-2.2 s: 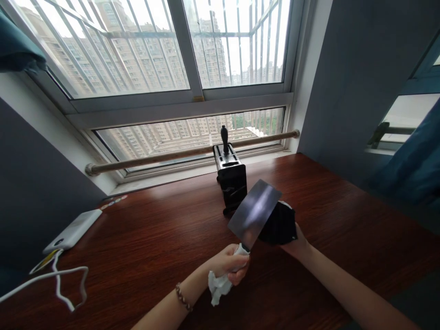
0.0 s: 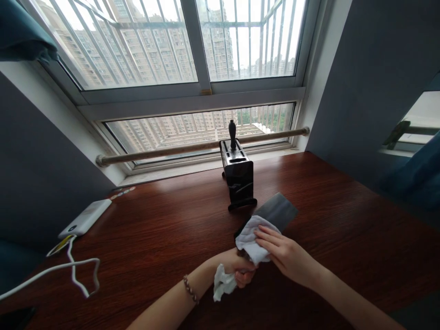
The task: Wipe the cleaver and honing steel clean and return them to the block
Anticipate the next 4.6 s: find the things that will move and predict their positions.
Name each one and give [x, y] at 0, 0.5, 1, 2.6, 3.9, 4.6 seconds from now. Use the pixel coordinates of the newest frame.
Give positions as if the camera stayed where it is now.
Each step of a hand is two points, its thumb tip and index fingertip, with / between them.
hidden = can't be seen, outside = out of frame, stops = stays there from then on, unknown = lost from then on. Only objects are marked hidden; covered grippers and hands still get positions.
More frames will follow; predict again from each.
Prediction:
cleaver with white-wrapped handle: [261, 229] [262, 230] [260, 235] [272, 239] [264, 238] [265, 233]
black and white cloth: [256, 238] [253, 243] [283, 209] [249, 235] [284, 208] [286, 239]
left hand: [258, 270]/[248, 272] [258, 269]/[247, 272] [257, 269]/[245, 273] [260, 278]/[249, 282] [258, 273]/[246, 277] [268, 272]/[258, 278]
right hand: [270, 251]/[255, 241] [265, 257]/[250, 248] [291, 219]/[282, 209] [260, 240]/[248, 231] [297, 216]/[286, 206] [280, 237]/[281, 231]

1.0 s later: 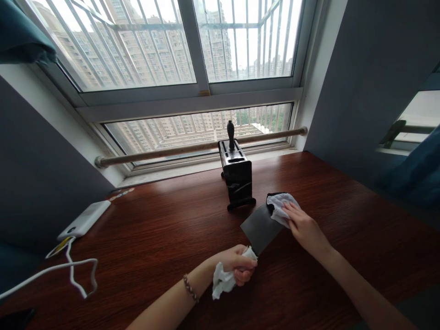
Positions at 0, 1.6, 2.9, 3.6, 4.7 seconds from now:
cleaver with white-wrapped handle: [258, 234] [270, 238] [263, 237] [264, 232] [267, 235]
black and white cloth: [282, 208] [248, 234] [283, 207] [284, 237] [276, 259]
left hand: [256, 267]/[244, 271] [259, 276]/[248, 280] [257, 271]/[245, 275] [266, 270]/[258, 276] [265, 280]/[257, 288]
right hand: [290, 218]/[280, 208] [259, 239]/[247, 230] [295, 214]/[284, 205] [278, 235]/[279, 230] [265, 254]/[266, 248]

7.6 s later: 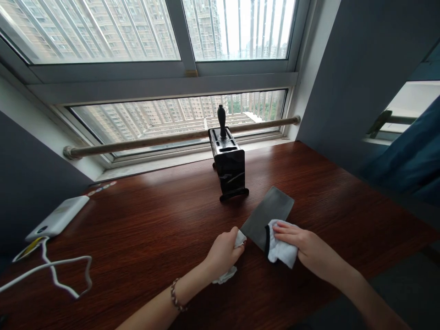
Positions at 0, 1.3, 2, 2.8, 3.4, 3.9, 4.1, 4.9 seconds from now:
cleaver with white-wrapped handle: [257, 227] [261, 233] [261, 234] [263, 237] [263, 237] [260, 229] [263, 235] [264, 236]
black and white cloth: [280, 243] [300, 207] [276, 210] [283, 203] [300, 212] [327, 202] [288, 201] [293, 209]
right hand: [297, 244]/[271, 234] [315, 211]/[299, 193] [291, 213]/[274, 200] [295, 206]/[280, 201] [305, 214]/[299, 217] [331, 207]/[323, 200] [305, 205]/[289, 190] [305, 215]/[289, 204]

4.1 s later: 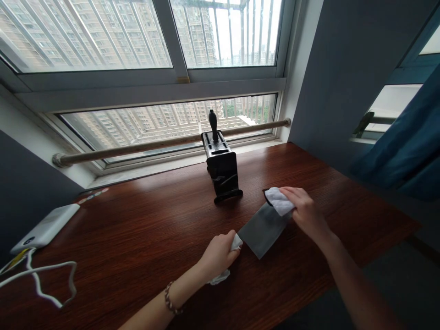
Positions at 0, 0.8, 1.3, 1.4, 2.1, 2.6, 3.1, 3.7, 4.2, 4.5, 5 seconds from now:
cleaver with white-wrapped handle: [256, 235] [257, 235] [258, 237] [259, 238] [255, 233] [255, 233] [250, 225] [253, 231] [256, 233] [257, 237] [258, 239]
black and white cloth: [278, 200] [285, 207] [294, 210] [296, 211] [286, 196] [285, 194] [306, 197] [264, 224] [251, 234] [261, 216] [267, 212]
right hand: [294, 203]/[279, 189] [296, 212]/[281, 203] [297, 213]/[289, 213] [299, 214]/[297, 217] [288, 202]/[285, 198] [288, 203]/[285, 199] [308, 197]/[306, 195] [277, 233]/[262, 217] [268, 234]/[253, 222] [270, 218]/[260, 211] [276, 208]/[266, 209]

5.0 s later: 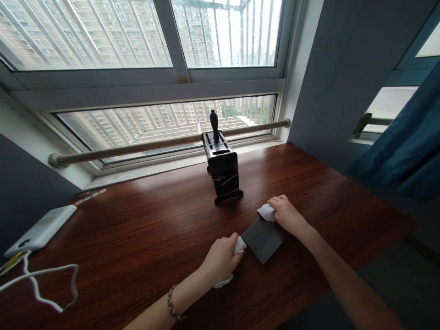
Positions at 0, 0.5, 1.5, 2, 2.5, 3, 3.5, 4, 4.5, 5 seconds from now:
cleaver with white-wrapped handle: [259, 239] [260, 238] [254, 227] [255, 222] [271, 232] [271, 236] [262, 228] [212, 236] [216, 236] [223, 227]
black and white cloth: [268, 212] [284, 202] [291, 202] [301, 196] [208, 232] [232, 228] [300, 225] [290, 218] [301, 216] [301, 216]
left hand: [240, 252]/[237, 249] [240, 250]/[238, 247] [241, 242]/[237, 245] [240, 244]/[237, 245] [247, 257]/[241, 258] [245, 262]/[238, 262] [230, 251]/[228, 246] [180, 236]/[183, 235] [175, 234]/[173, 226] unknown
right hand: [277, 208]/[267, 209] [286, 201]/[280, 201] [294, 198]/[289, 196] [305, 194]/[300, 191] [219, 238]/[204, 229] [237, 235]/[227, 227] [299, 230]/[294, 228] [282, 206]/[274, 212] [268, 231]/[266, 219] [278, 242]/[280, 228]

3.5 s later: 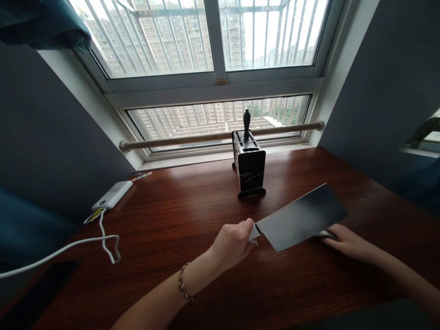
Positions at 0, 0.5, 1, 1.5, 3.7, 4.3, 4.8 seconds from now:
cleaver with white-wrapped handle: [285, 225] [236, 224] [239, 224] [246, 217] [223, 100] [237, 127] [238, 128]
black and white cloth: [326, 234] [314, 222] [325, 224] stops
left hand: [252, 240]/[250, 236] [211, 217]/[213, 217] [207, 215]/[207, 208] unknown
right hand: [325, 239]/[318, 235] [309, 208]/[299, 214] [292, 230]/[289, 218] [303, 241]/[304, 230] [319, 226]/[315, 222] stops

